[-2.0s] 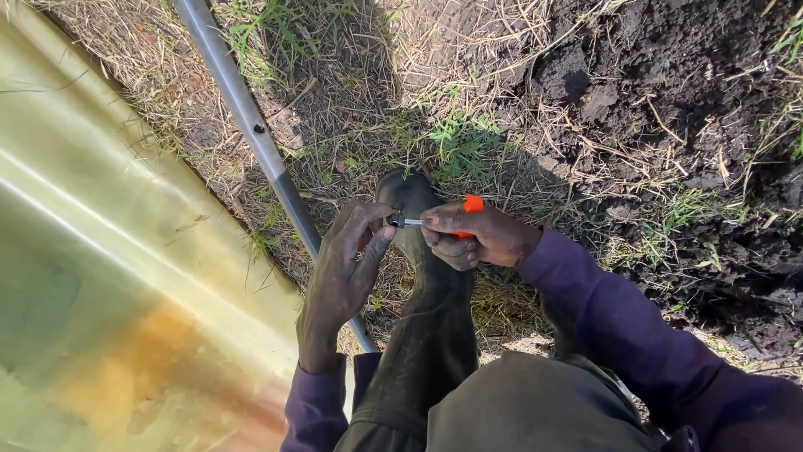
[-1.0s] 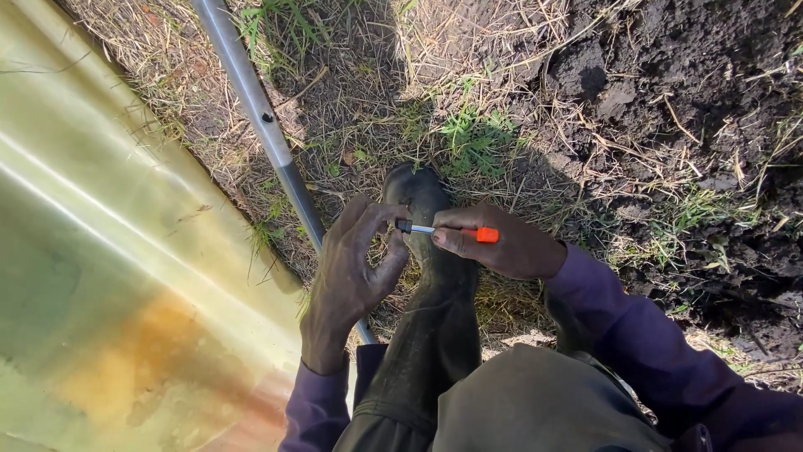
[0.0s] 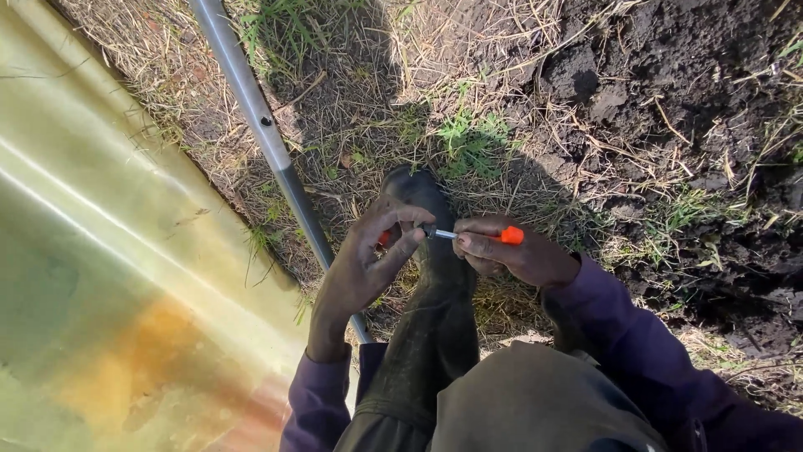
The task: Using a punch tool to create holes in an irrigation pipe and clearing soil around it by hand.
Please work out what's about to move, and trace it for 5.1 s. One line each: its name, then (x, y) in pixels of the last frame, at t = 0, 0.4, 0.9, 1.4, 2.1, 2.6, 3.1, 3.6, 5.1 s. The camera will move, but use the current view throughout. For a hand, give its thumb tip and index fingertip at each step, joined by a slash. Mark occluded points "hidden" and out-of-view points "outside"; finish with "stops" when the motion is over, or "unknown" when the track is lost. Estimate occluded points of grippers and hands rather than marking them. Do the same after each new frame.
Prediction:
punch tool with orange handle: (477, 236) (472, 240) (473, 232) (465, 222) (455, 224) (468, 228) (445, 217) (447, 219) (445, 229)
small orange plastic piece: (384, 239) (376, 238) (417, 217) (237, 206) hidden hidden hidden hidden hidden
left hand: (423, 229)/(434, 213) (411, 226)/(426, 221) (406, 217)/(420, 215) (234, 214)/(243, 209) (446, 206)/(463, 188) (469, 186)/(481, 220) (443, 173)/(458, 216) (439, 175)/(454, 215) (446, 178)/(454, 226)
right hand: (466, 238)/(438, 241) (461, 240)/(434, 246) (467, 234)/(446, 245) (453, 225)/(446, 240) (444, 256)/(449, 197) (580, 120)/(534, 82) (609, 221)/(598, 207) (541, 134)/(549, 91) (521, 78)/(553, 56)

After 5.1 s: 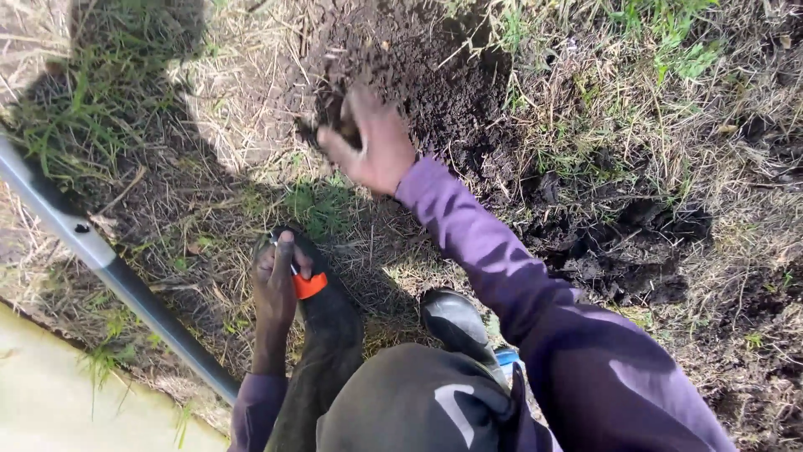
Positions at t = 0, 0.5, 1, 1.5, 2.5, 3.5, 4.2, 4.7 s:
right hand: (327, 133)/(348, 111) (346, 134)/(350, 80) (404, 134)/(405, 111) (391, 94)/(396, 64) (400, 106)/(412, 48) (371, 72)/(372, 58) (418, 220)/(424, 196) (392, 174)/(386, 165)

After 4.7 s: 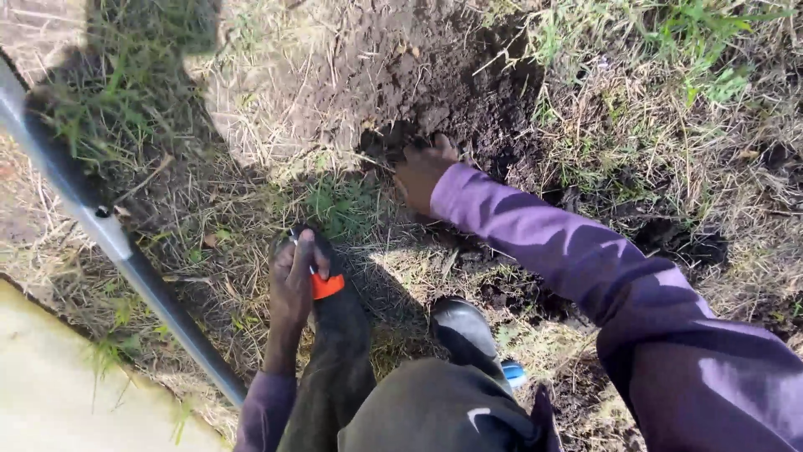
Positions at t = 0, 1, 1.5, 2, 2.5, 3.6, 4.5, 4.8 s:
right hand: (411, 190)/(405, 180) (480, 278)/(477, 258) (423, 160)/(417, 126) (410, 162)/(439, 121) (411, 135)/(435, 93) (437, 94)/(432, 90) (430, 179)/(429, 141) (430, 190)/(430, 147)

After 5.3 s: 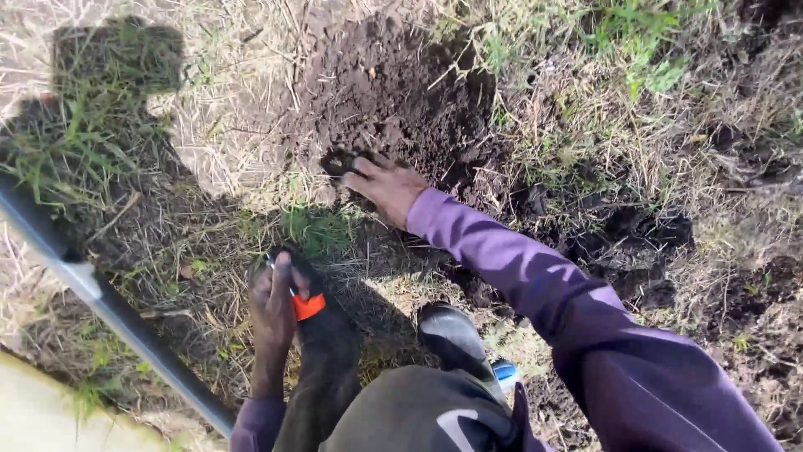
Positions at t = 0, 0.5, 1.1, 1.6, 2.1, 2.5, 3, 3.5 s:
right hand: (394, 198)/(350, 184) (338, 191)/(356, 163) (452, 263)/(451, 251) (473, 296)/(478, 265) (433, 322)/(427, 310) (446, 323)/(435, 290) (488, 270)/(502, 233) (459, 284)/(480, 252)

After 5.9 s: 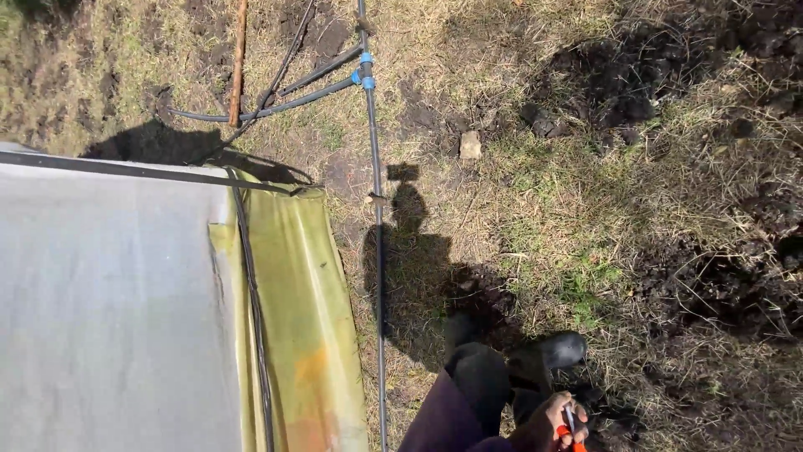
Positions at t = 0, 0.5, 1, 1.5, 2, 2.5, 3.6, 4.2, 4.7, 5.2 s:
punch tool with orange handle: hidden (618, 410) (644, 396) (744, 325) outside outside (767, 423) hidden hidden (622, 375)
small orange plastic piece: hidden (596, 394) (645, 342) (711, 271) outside hidden hidden hidden hidden (603, 346)

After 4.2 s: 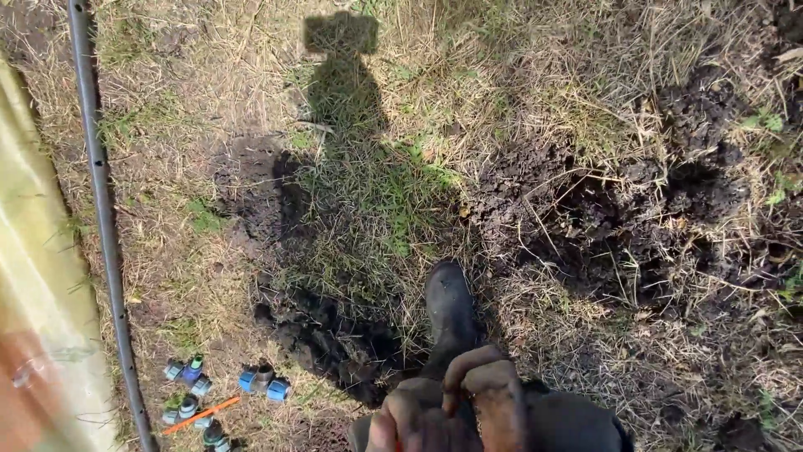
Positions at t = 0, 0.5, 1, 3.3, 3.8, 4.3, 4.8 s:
punch tool with orange handle: hidden hidden (360, 384) (435, 345) stops
small orange plastic piece: hidden hidden (343, 333) (447, 304) (454, 298) (451, 302) (448, 302)
right hand: (477, 396)/(468, 392) (467, 367)/(450, 357) (601, 256)/(661, 229) (729, 330)/(702, 277) (654, 364)/(661, 354) (609, 247)/(631, 244) (599, 303)/(642, 269)

